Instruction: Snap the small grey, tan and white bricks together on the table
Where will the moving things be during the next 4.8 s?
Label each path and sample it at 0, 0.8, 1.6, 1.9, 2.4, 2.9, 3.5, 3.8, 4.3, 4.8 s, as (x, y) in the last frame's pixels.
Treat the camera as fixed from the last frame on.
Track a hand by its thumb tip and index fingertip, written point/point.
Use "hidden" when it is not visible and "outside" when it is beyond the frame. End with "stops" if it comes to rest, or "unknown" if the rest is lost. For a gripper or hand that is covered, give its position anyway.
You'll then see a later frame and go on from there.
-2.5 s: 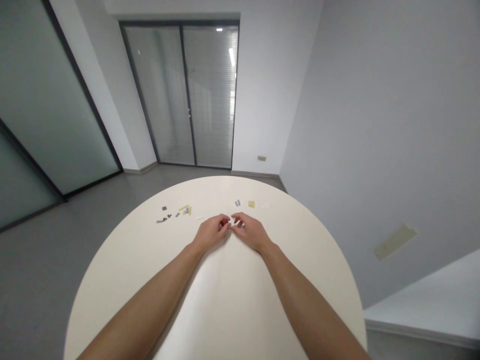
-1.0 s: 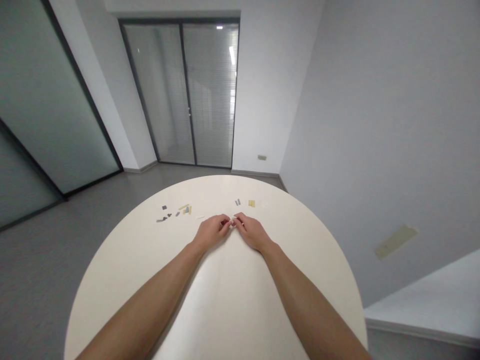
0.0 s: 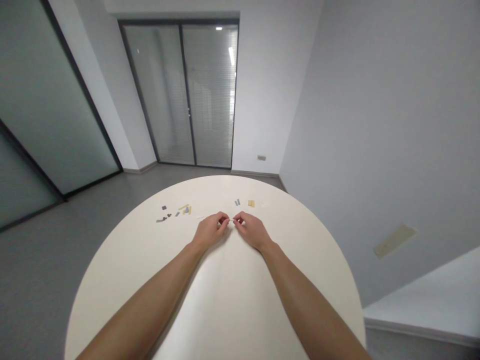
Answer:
small white brick piece: (231, 220) (231, 221) (231, 219) (231, 221) (231, 222) (241, 219) (266, 208) (271, 205) (266, 204) (265, 204)
right hand: (236, 222)/(234, 221) (234, 224)/(233, 222) (235, 224)/(233, 220) (233, 224)/(233, 220) (233, 225)/(232, 223) (243, 221)/(244, 218) (270, 210)/(271, 210) (274, 205)/(276, 205) (269, 204)/(272, 205) (266, 205)/(270, 204)

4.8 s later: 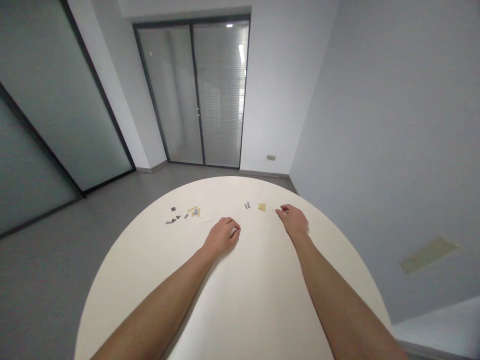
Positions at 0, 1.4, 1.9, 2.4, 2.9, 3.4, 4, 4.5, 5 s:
left hand: (238, 231)/(240, 232) (233, 229)/(240, 222) (235, 234)/(245, 228) (238, 230)/(241, 224) stops
right hand: (278, 210)/(282, 208) (250, 230)/(247, 227) (247, 233)/(244, 229) (249, 227)/(248, 226) (248, 228)/(246, 229) (248, 228)/(245, 228) (249, 228)/(246, 228) (249, 229)/(245, 225) (250, 229)/(244, 221)

